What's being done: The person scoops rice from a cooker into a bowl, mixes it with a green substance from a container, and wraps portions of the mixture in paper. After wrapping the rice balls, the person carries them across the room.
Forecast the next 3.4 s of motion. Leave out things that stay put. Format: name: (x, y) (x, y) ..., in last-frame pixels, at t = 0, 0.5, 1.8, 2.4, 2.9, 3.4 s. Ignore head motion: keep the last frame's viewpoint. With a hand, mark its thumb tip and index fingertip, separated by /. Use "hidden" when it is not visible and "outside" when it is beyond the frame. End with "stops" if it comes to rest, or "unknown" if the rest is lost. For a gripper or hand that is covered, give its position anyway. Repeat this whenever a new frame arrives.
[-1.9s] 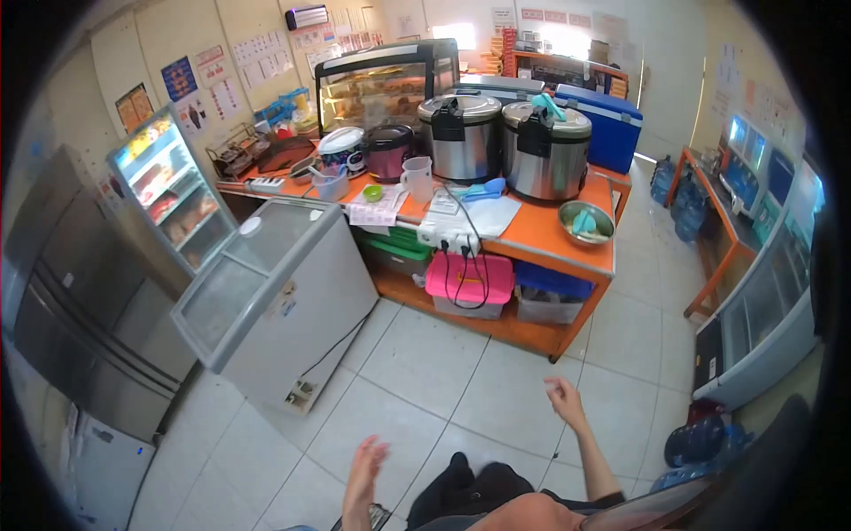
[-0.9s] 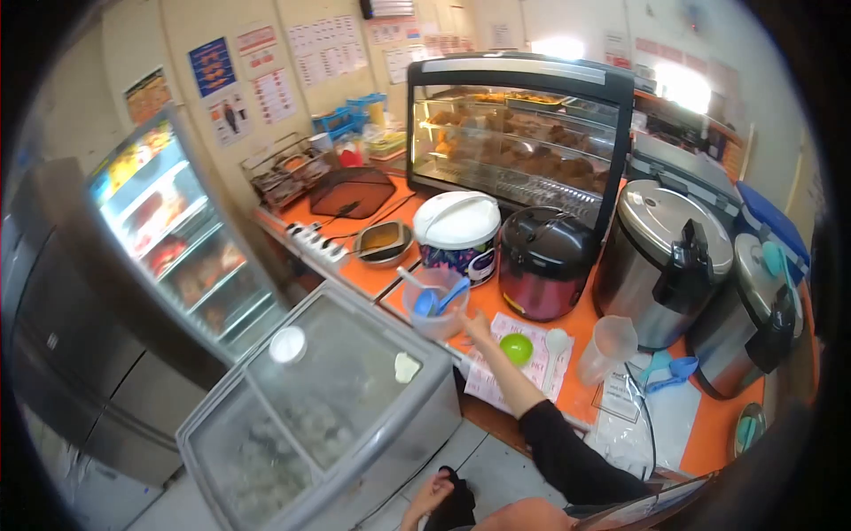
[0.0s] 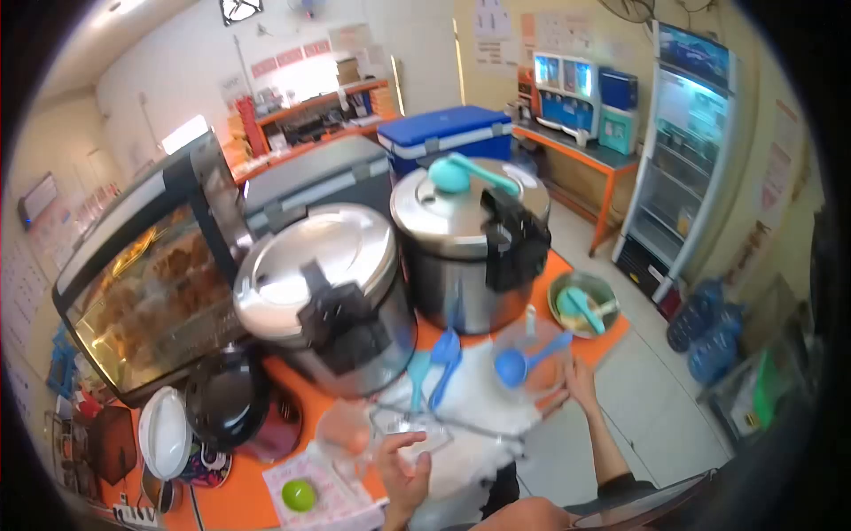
teal rice scoop: (461, 174) (458, 175) (492, 249) (481, 244) (467, 222) (455, 204)
steel rice cooker lid with black handle: (469, 206) (465, 210) (446, 123) (454, 124) stops
left hand: (419, 456)/(402, 436) (526, 212)/(512, 205) (486, 61)/(489, 64) (493, 54)/(482, 61) unknown
right hand: (565, 367)/(569, 369) (493, 161)/(481, 138) (465, 252)/(468, 252) (499, 228)/(506, 222) unknown

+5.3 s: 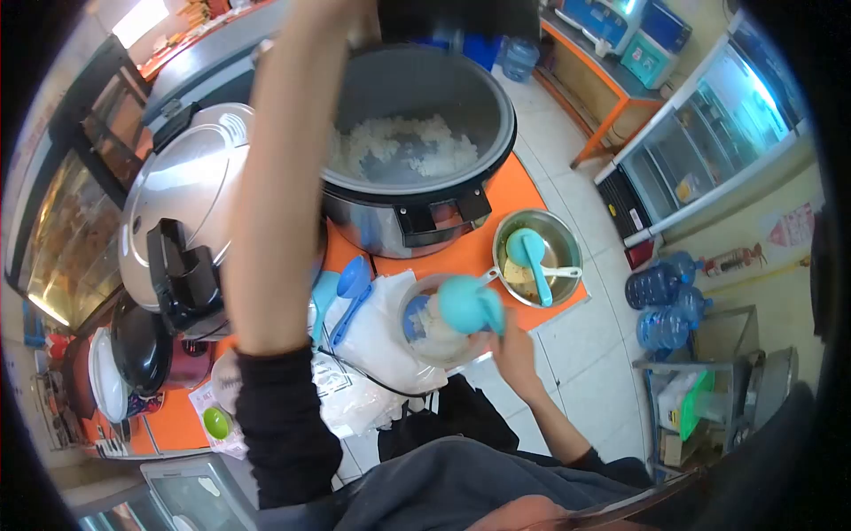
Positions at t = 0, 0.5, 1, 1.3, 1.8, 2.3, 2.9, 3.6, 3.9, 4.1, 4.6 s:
translucent plastic mixing bowl: (445, 321) (445, 321) (446, 315) (384, 501) outside outside outside outside stops
blue rice mold scoop: (419, 316) (419, 316) (449, 308) (373, 475) outside outside outside stops
white rice paddle: (487, 279) (487, 279) (481, 276) (389, 462) outside outside outside stops
teal rice scoop: (469, 305) (398, 65) (411, 63) hidden hidden hidden hidden hidden hidden hidden hidden
steel rice cooker lid with black handle: (425, 20) (366, 143) stops
square clear lid with black clips: hidden hidden hidden hidden hidden hidden hidden hidden (59, 324) (59, 324) (67, 302)
left hand: (502, 14)/(455, 3) (459, 247)/(413, 215) (330, 490)/(311, 488) outside unknown
right hand: (494, 332)/(502, 306) (440, 67)/(443, 47) (484, 288)/(476, 288) (371, 492)/(375, 480) outside outside outside outside (93, 483)/(89, 475) (62, 362)/(60, 354) (62, 307)/(63, 305)

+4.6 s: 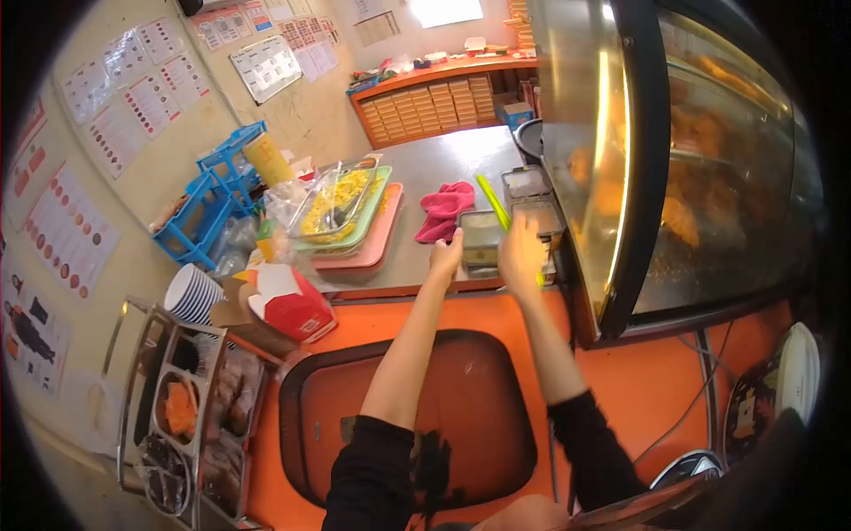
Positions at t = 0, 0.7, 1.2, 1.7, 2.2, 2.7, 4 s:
square container of green seasoning: (481, 242) (490, 384) hidden hidden hidden hidden hidden
square clear lid with black clips: (481, 230) (485, 370) hidden hidden hidden hidden hidden
lime green measuring spoon: (505, 222) (621, 366) hidden hidden hidden hidden hidden
left hand: (459, 227)/(444, 237) (518, 472)/(407, 347) unknown
right hand: (510, 227)/(518, 225) (593, 394)/(582, 349) unknown

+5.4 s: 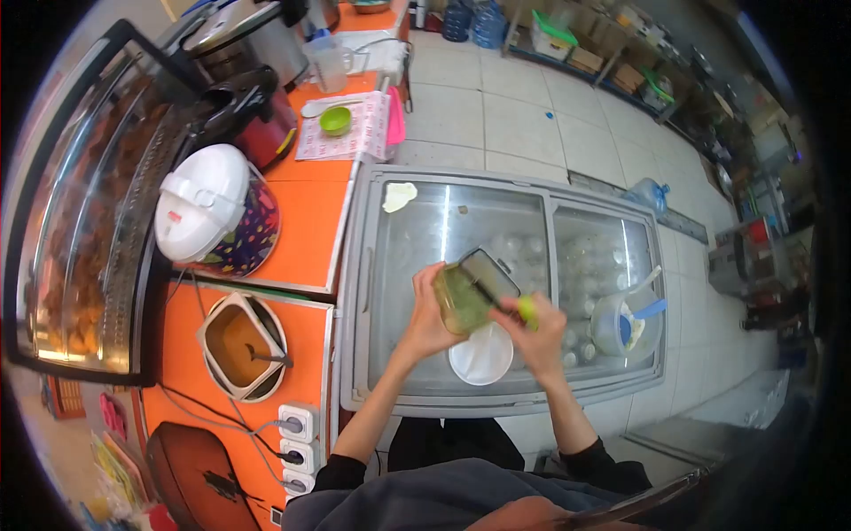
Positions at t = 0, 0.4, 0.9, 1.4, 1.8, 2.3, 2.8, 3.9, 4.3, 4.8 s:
blue rice mold scoop: (634, 320) (634, 320) (634, 320) (634, 320) (634, 320) (634, 320) (634, 320) (615, 318) (620, 329) (581, 312)
white rice paddle: (640, 284) (640, 284) hidden hidden hidden hidden hidden (642, 290) (676, 306) (626, 324)
square container of green seasoning: (463, 299) (413, 388) (331, 506) (150, 485) (120, 426) (119, 425) hidden hidden hidden hidden
square clear lid with black clips: (488, 277) (420, 391) (327, 514) (147, 485) (116, 424) (114, 422) hidden hidden hidden hidden
lime green measuring spoon: (527, 313) (469, 433) (357, 509) (154, 466) (123, 409) (109, 422) hidden hidden hidden hidden
left hand: (474, 325)/(438, 256) (447, 408)/(349, 396) (371, 503)/(303, 522) (143, 513)/(136, 496) (115, 485)/(114, 492) outside (182, 520)/(162, 496) (664, 323)/(670, 308) (638, 348)/(639, 341) (624, 348)/(620, 350)
right hand: (496, 311)/(507, 300) (438, 443)/(442, 429) (339, 511)/(317, 492) (138, 465)/(150, 464) (109, 416)/(110, 407) (113, 435)/(102, 428) (389, 493)/(376, 478) (664, 294)/(663, 287) (697, 313)/(699, 313) (649, 325)/(651, 321)

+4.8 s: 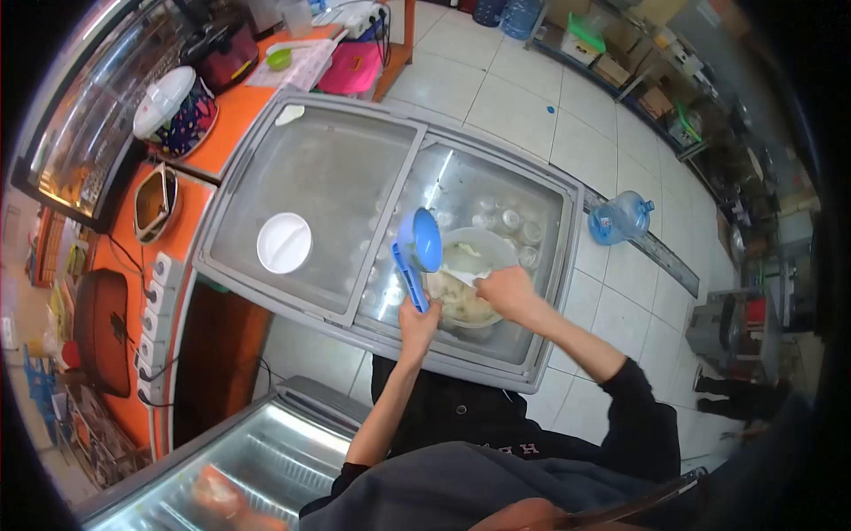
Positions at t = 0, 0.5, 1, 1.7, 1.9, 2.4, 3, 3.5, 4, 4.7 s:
translucent plastic mixing bowl: (469, 276) (473, 281) (460, 271) (448, 286) (447, 291) (449, 288) (455, 289) (453, 273) (444, 264) (457, 269)
blue rice mold scoop: (419, 250) (434, 249) (431, 239) (426, 232) (426, 263) (430, 228) (434, 261) (412, 219) (425, 214) (429, 233)
white rice paddle: (461, 276) (468, 281) (433, 284) (415, 298) (471, 260) (421, 292) (462, 264) (465, 258) (413, 279) (434, 265)
left hand: (438, 297)/(429, 297) (434, 298)/(427, 296) (418, 282)/(409, 280) (401, 266)/(392, 263) (402, 291)/(391, 289) (406, 262)/(399, 259) (407, 293)/(400, 289) (400, 257)/(390, 260) (394, 247)/(389, 236) (410, 267)/(400, 264)
right hand: (482, 281)/(491, 280) (473, 283)/(479, 279) (452, 286)/(457, 283) (431, 305)/(441, 308) (461, 287)/(470, 291) (438, 309)/(445, 316) (465, 279)/(473, 282) (466, 280)/(473, 290) (425, 293)/(439, 294) (443, 274)/(451, 276)

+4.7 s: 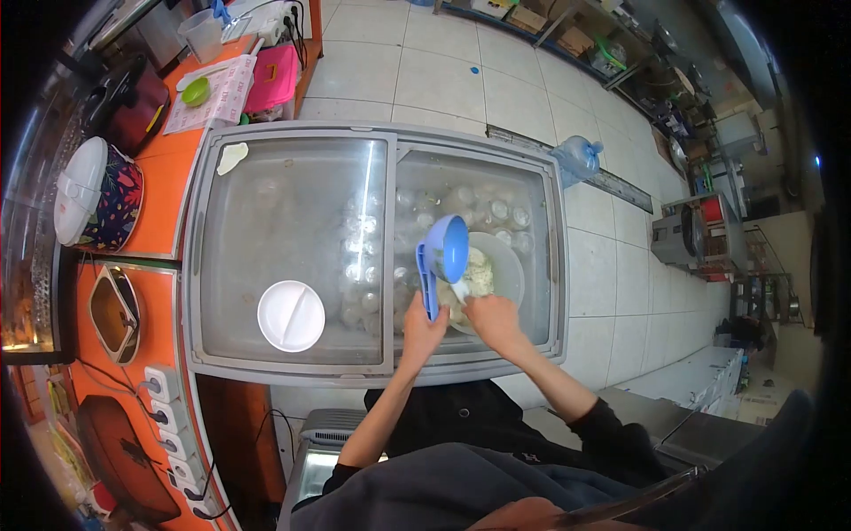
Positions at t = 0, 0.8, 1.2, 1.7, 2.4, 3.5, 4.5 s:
translucent plastic mixing bowl: (477, 283) (468, 288) (460, 283) (469, 311) (476, 322) (471, 302) (467, 317)
blue rice mold scoop: (443, 256) (438, 271) (421, 242) (431, 278) (443, 296) (440, 292) (465, 328)
white rice paddle: (460, 289) (474, 274) (438, 296) (493, 288) (495, 301) (465, 320) (488, 331)
left hand: (445, 302)/(432, 301) (438, 320)/(426, 316) (420, 296)/(409, 291) (439, 321)/(421, 321) (448, 342)/(436, 335) (453, 340)/(440, 333) (452, 357)/(445, 318)
right hand: (474, 296)/(480, 294) (478, 293)/(487, 296) (461, 311)/(463, 303) (499, 311)/(504, 309) (509, 318)/(514, 320) (475, 333)/(482, 336) (486, 351)/(487, 354)

